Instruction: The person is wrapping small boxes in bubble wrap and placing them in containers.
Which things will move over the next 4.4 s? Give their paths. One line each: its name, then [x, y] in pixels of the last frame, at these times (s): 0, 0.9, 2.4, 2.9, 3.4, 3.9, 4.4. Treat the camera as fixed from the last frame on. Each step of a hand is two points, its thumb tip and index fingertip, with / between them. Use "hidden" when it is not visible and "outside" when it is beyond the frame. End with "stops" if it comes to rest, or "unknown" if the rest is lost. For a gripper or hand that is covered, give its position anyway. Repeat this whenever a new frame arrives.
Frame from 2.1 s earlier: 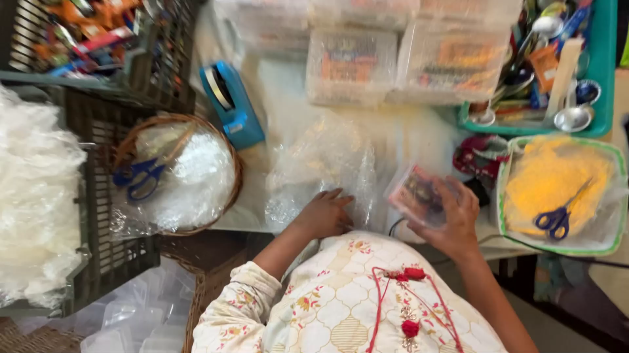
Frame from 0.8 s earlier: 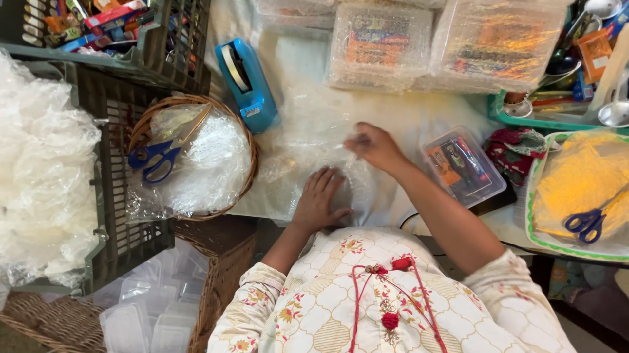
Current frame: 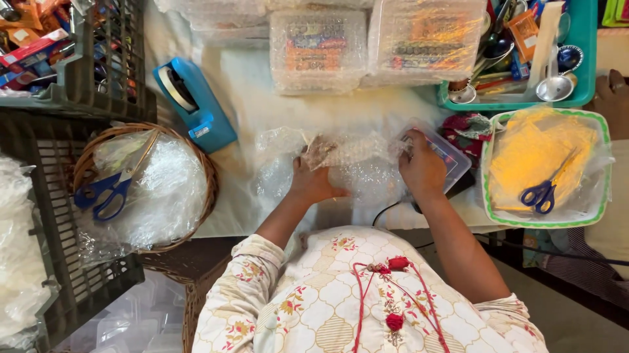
small clear plastic box with colorful packets: [442, 160] [421, 160] [312, 150] stops
clear bubble wrap sheet: [339, 167] [313, 151] [312, 156] [310, 157] [313, 158] [319, 156] [300, 158]
left hand: [347, 195]/[335, 143] [365, 146]/[353, 109] [330, 210]/[328, 206] [270, 203]/[267, 196] [269, 210]/[268, 201] stops
right hand: [401, 154]/[408, 135] [422, 172]/[452, 147] [319, 185]/[312, 158] [369, 135]/[389, 112] [375, 145]/[374, 122] [407, 114]/[413, 110] [322, 181]/[316, 142]

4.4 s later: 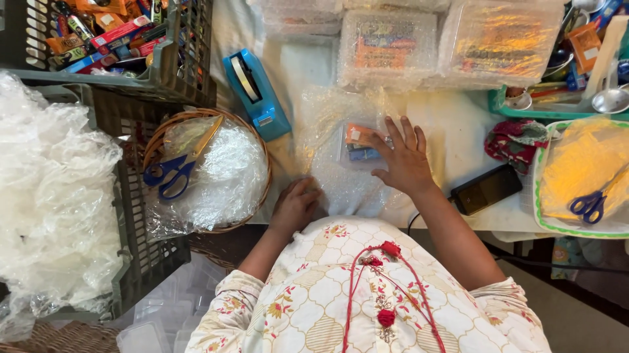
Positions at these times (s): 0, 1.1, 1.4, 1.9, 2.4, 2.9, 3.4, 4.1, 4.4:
clear bubble wrap sheet: [354, 152] [368, 152] [371, 150] [364, 150] [368, 155] [378, 164] [373, 161] [378, 168] [376, 167]
left hand: [315, 204]/[320, 193] [360, 122]/[359, 94] [362, 120]/[357, 95] [368, 118]/[362, 106] [359, 139]/[360, 133] [361, 179]/[365, 145] [356, 180]/[362, 150] [355, 178]/[362, 151] [357, 174]/[361, 150]
right hand: [374, 176]/[373, 137] [420, 130]/[420, 124] [437, 129]/[437, 124] [419, 147]/[414, 137] [375, 173]/[379, 147] [408, 166]/[433, 139] [369, 147]/[358, 118] [428, 149]/[422, 145] [439, 162]/[436, 160]

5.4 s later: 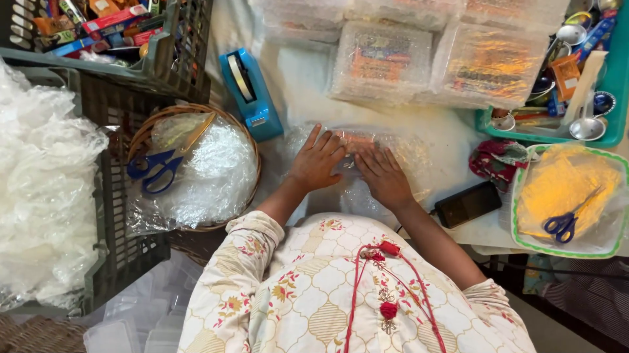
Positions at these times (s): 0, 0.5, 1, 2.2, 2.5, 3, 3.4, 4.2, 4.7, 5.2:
left hand: [339, 177]/[342, 148] [288, 153]/[287, 150] [337, 170]/[356, 148] [339, 178]/[352, 152] [341, 177]/[350, 152] [346, 166]/[361, 151] [342, 168]/[358, 154] [348, 172]/[359, 156] stops
right hand: [361, 180]/[356, 156] [362, 175]/[359, 162] [370, 175]/[356, 162] [364, 150]/[364, 148] [368, 141]/[369, 142] [360, 139]/[361, 137] [355, 142]/[356, 139] [342, 170]/[353, 167] [277, 105]/[290, 110] [270, 118]/[286, 107]

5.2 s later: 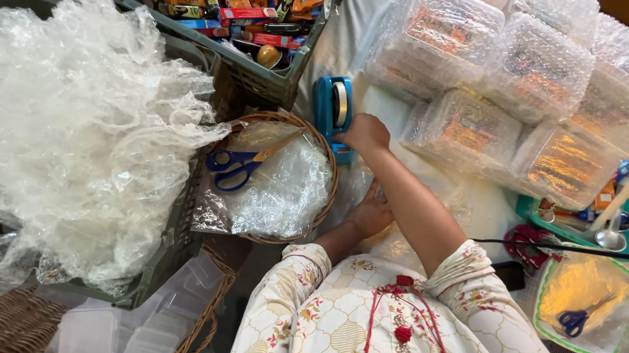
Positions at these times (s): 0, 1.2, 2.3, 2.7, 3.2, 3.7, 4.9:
strip of clear adhesive tape: hidden hidden hidden [346, 123] [347, 135] [345, 148] [409, 205]
right hand: [333, 142]/[352, 137] [341, 135]/[349, 135] [345, 137]/[350, 136] [348, 130]/[354, 129] [347, 144]/[352, 138] [349, 155]/[370, 152] [417, 205]/[432, 204]

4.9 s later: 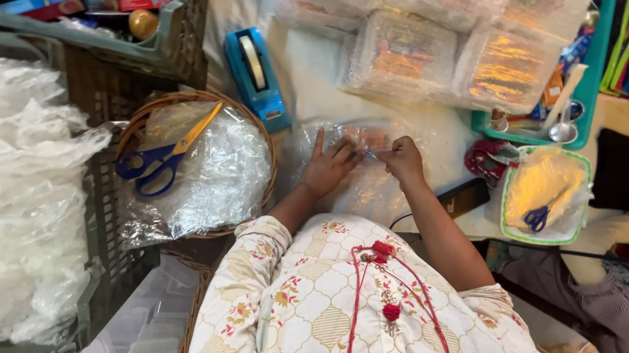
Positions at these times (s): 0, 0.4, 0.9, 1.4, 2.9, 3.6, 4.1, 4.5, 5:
clear bubble wrap sheet: [364, 165] [363, 167] [363, 169] [364, 170] [366, 163] [366, 162] [363, 165] [366, 160] [366, 151]
left hand: [346, 167]/[362, 154] [346, 166]/[363, 152] [348, 166]/[363, 152] [348, 168]/[364, 155] [335, 173]/[353, 152] [334, 171]/[353, 151] [341, 160]/[370, 144] stops
right hand: [380, 153]/[394, 147] [380, 159]/[398, 152] [384, 159]/[401, 153] [381, 165]/[406, 152] [416, 173]/[413, 162] [381, 202]/[385, 188] [367, 215]/[367, 201] [373, 201]/[372, 197] [383, 181]/[386, 163]

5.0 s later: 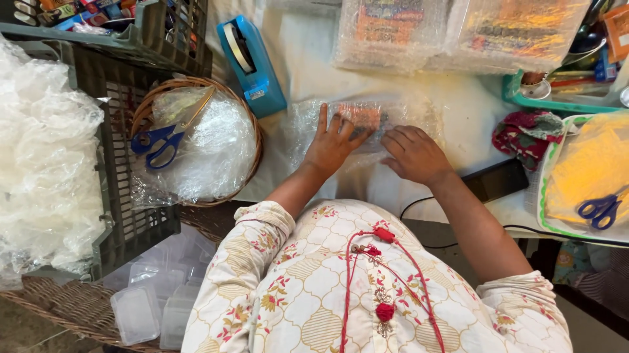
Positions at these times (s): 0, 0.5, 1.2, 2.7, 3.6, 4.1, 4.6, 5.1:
clear bubble wrap sheet: [366, 132] [364, 131] [364, 131] [366, 132] [364, 132] [366, 137] [364, 145] [379, 143]
left hand: [347, 141]/[373, 127] [339, 148]/[363, 124] [336, 146]/[338, 147] [331, 132]/[343, 132] [327, 139]/[326, 137] [360, 179]/[365, 137] [365, 182]/[362, 140] [378, 184]/[377, 147]
right hand: [383, 161]/[384, 141] [397, 145]/[394, 141] [396, 136]/[396, 133] [366, 170]/[362, 140] [367, 165]/[364, 133] [372, 167]/[370, 136] [379, 151]/[385, 127] [282, 86]/[283, 78]

